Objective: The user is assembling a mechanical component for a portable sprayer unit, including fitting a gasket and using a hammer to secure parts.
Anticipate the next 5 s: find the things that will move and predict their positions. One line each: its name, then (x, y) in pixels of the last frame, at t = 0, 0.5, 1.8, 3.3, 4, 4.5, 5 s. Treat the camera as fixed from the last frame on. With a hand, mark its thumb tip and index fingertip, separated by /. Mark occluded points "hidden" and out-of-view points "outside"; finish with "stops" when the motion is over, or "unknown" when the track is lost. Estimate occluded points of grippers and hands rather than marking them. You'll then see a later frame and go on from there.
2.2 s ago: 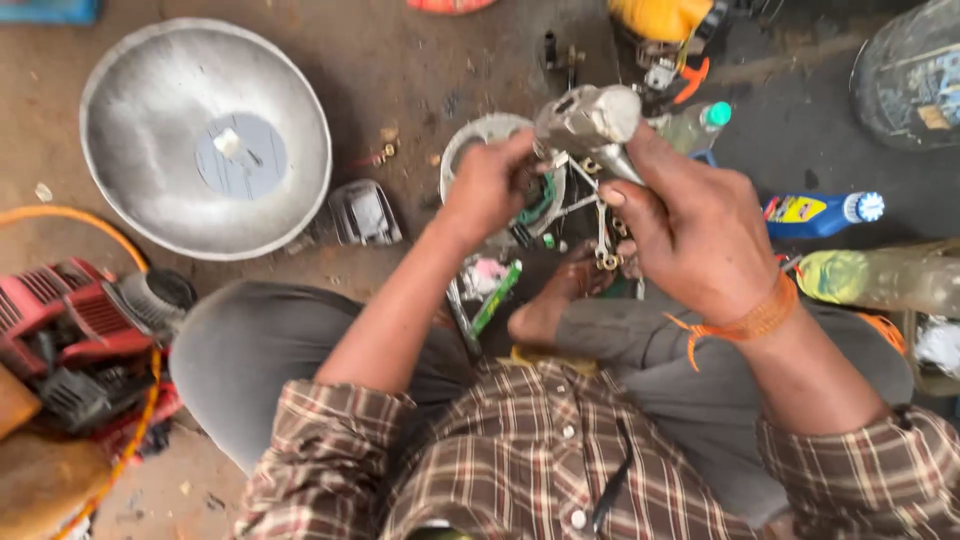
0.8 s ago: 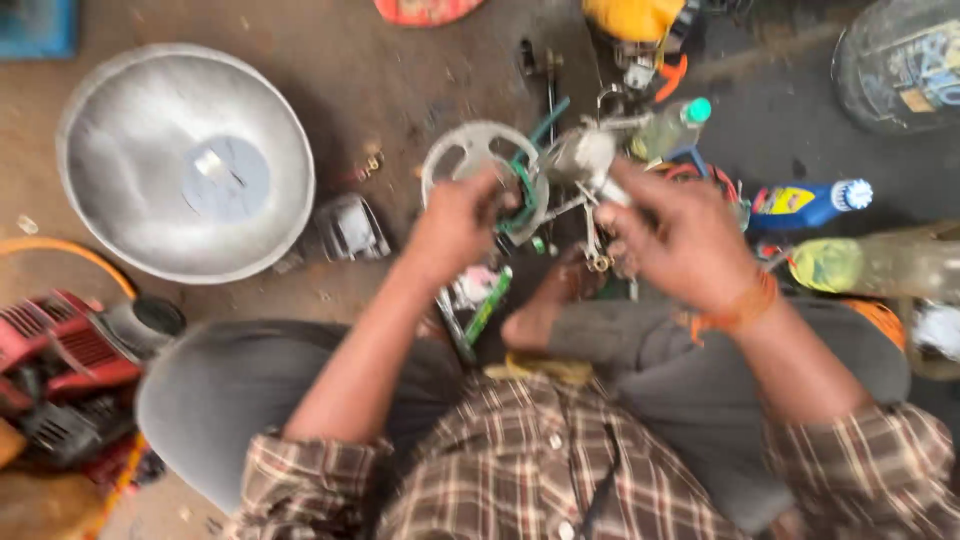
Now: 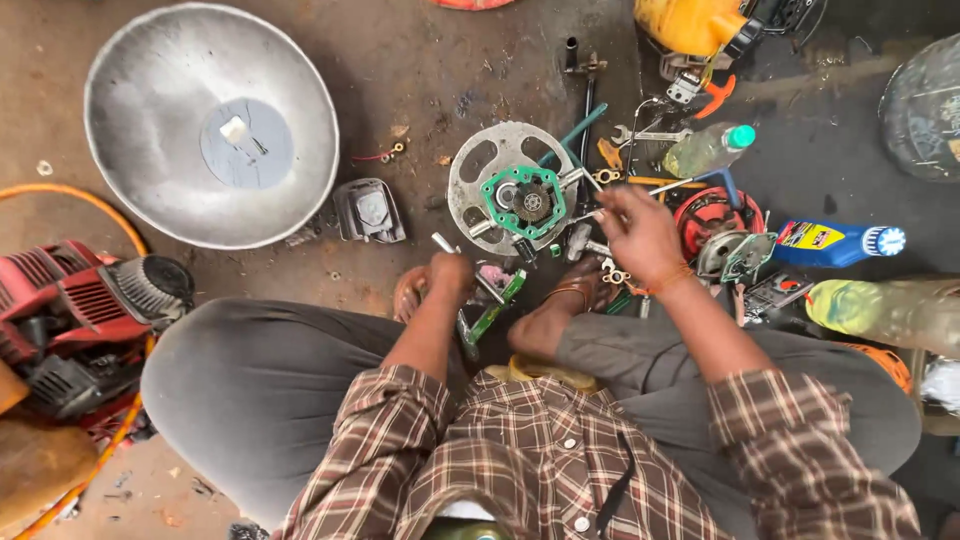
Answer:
steel punch rod: (468, 267) (492, 281) stops
round metal pump housing with green gasket: (514, 191) (516, 186) (522, 176) (529, 186) (524, 182) (522, 186) (531, 174)
silver gearbox cover with pale round center: (734, 255) (734, 255) (734, 255) (741, 256) (749, 247) (748, 261) (705, 195)
left hand: (459, 285)/(454, 279) (465, 193)/(454, 179) (518, 186)/(495, 168) (524, 178)/(502, 180) (531, 184)/(506, 173) (531, 180)/(507, 168) (630, 239)/(615, 172)
right hand: (598, 220)/(599, 200) (556, 228)/(546, 192) (563, 226)/(556, 190) (702, 255)/(702, 225) (724, 230)/(730, 218) (758, 258)/(749, 235) (680, 209)/(684, 186)

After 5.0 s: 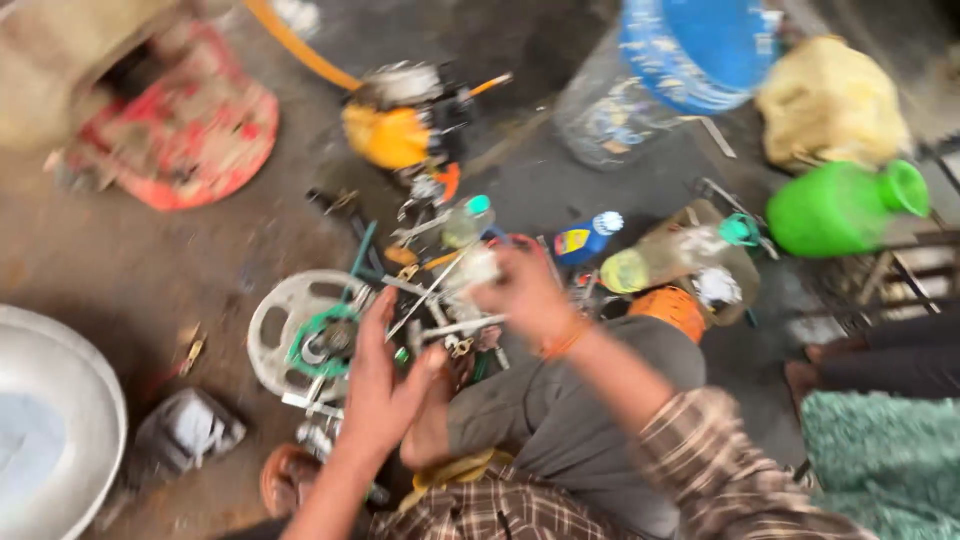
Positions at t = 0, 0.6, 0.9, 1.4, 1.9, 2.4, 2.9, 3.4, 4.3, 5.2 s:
silver gearbox cover with pale round center: (474, 280) (383, 315) (347, 362) (359, 360) (343, 342) (349, 325) (349, 327) (348, 331) (325, 347) (326, 338)
left hand: (432, 342)/(393, 297) (298, 321)/(296, 276) (258, 319)/(272, 317) (332, 336)/(333, 326) (310, 334)/(314, 325) (300, 330)/(304, 317) (302, 324)/(306, 314) (310, 331)/(314, 320) (313, 337)/(317, 334) (290, 326)/(300, 327)
right hand: (470, 293)/(466, 275) (394, 364)/(390, 245) (389, 382)/(316, 323) (395, 360)/(308, 366) (382, 368)/(307, 325) (371, 358)/(312, 320) (374, 361)/(311, 323) (373, 356)/(308, 326) (363, 363)/(280, 344) (390, 337)/(336, 282)

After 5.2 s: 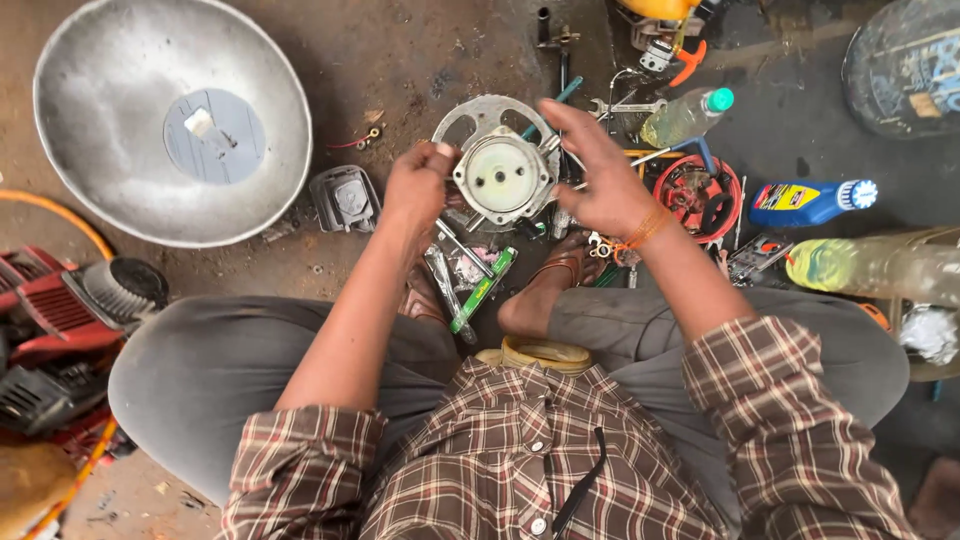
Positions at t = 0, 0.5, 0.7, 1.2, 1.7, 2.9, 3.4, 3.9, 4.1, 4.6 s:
steel hammer: (567, 224) (567, 224) (567, 224) (567, 224) (601, 228) (601, 180) (597, 161) (587, 237) (578, 241) (641, 244)
silver gearbox cover with pale round center: (501, 175) (520, 178) (521, 176) (518, 177) (516, 175) (504, 172) (509, 183) (507, 172) (501, 181) (496, 170)
left hand: (458, 153)/(464, 158) (523, 224)/(529, 121) (521, 222)/(525, 132) (525, 222)/(518, 140) (527, 208)/(504, 113) (496, 174)/(453, 155) (498, 176)/(458, 154) (497, 172)/(457, 146) (493, 172)/(457, 144) (490, 162)/(472, 136)
right hand: (554, 204)/(532, 119) (551, 182)/(547, 174) (551, 178)/(547, 172) (545, 176)/(550, 175) (608, 217)/(603, 206) (601, 201)/(603, 167) (599, 181)/(599, 150) (585, 256)/(586, 226) (574, 252)/(574, 219) (611, 233)/(609, 222)

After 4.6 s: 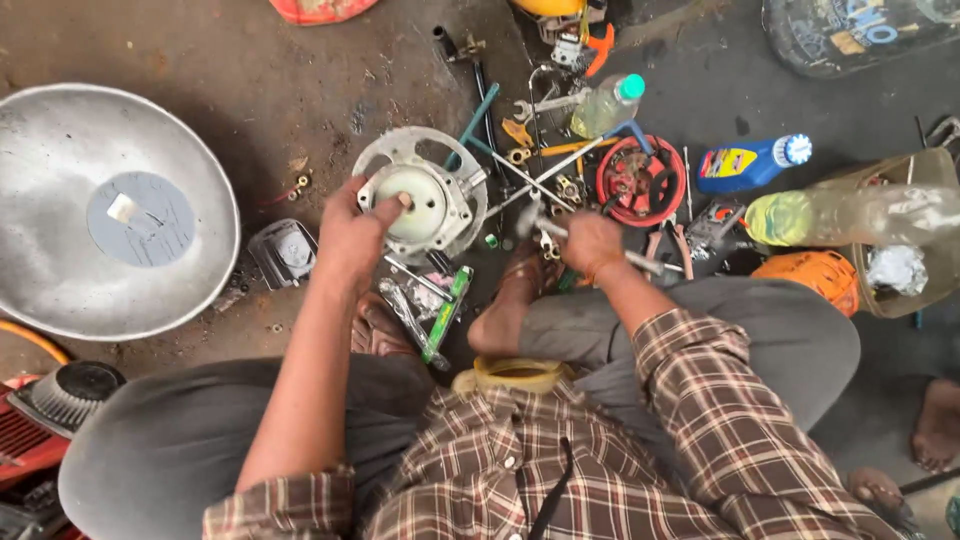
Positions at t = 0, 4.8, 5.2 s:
steel hammer: (585, 241) (602, 173) (602, 173)
round metal pump housing with green gasket: (418, 180) hidden (388, 85)
right hand: (557, 234)/(553, 222) (474, 62)/(472, 45) (446, 95)/(429, 78)

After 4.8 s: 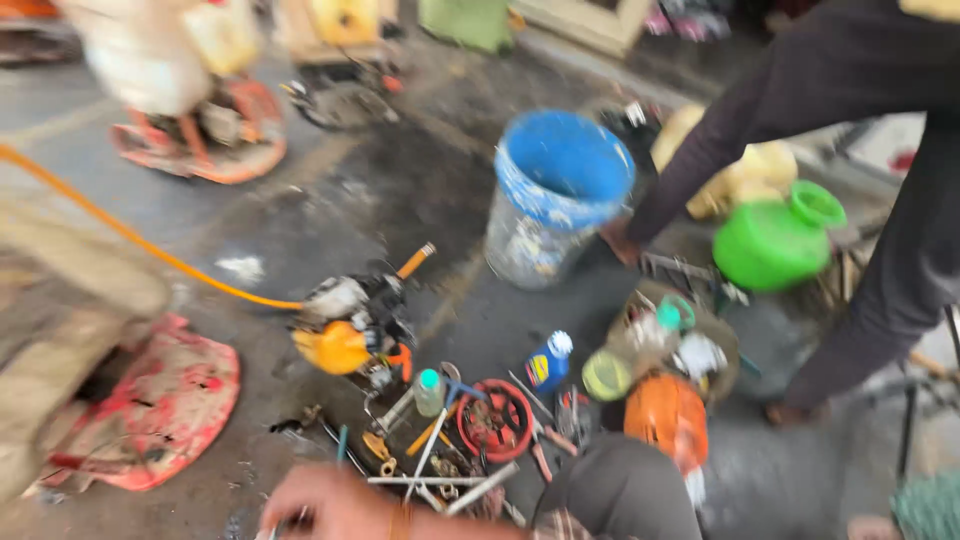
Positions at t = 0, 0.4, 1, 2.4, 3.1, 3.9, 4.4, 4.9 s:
silver gearbox cover with pale round center: hidden hidden outside outside outside (300, 533) outside outside
right hand: (285, 536)/(280, 520) outside (348, 529)/(335, 521) outside outside outside outside outside

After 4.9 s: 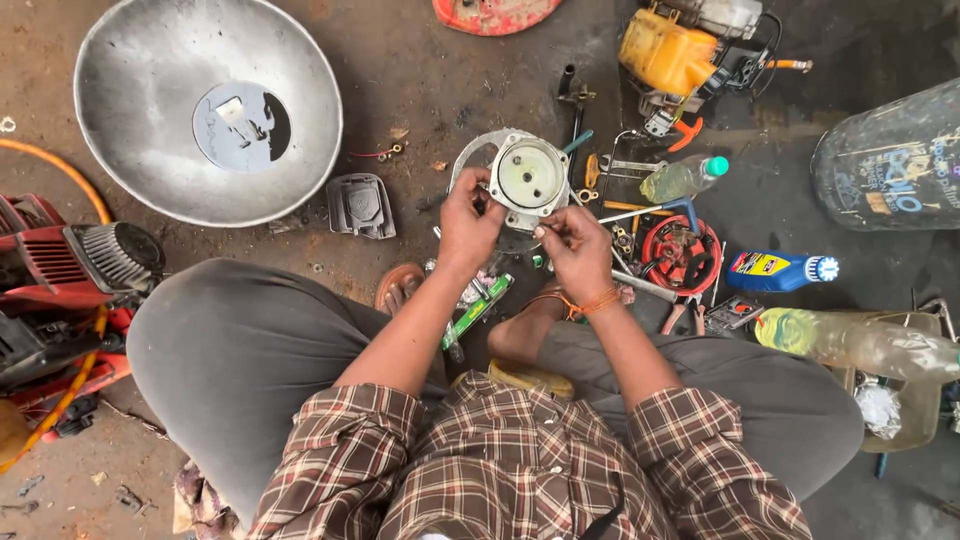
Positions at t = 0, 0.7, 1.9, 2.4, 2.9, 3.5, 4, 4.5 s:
round metal pump housing with green gasket: (504, 180) (506, 182) (505, 182) (503, 178) (503, 180) (496, 193) (483, 176) (521, 188)
silver gearbox cover with pale round center: (530, 179) (530, 182) (527, 180) (527, 178) (528, 183) (523, 182) (506, 164) (537, 178)
left hand: (502, 199)/(495, 182) (503, 203)/(494, 187) (499, 203)/(491, 183) (500, 204)/(496, 186) (502, 204)/(501, 186) (493, 205)/(489, 179) (484, 192)/(480, 175) (513, 203)/(508, 180)
right hand: (540, 231)/(549, 226) (541, 233)/(552, 230) (539, 234)/(550, 226) (538, 231)/(552, 227) (541, 230)/(559, 225) (537, 228)/(550, 226) (575, 248)/(584, 234) (592, 333)/(591, 301)

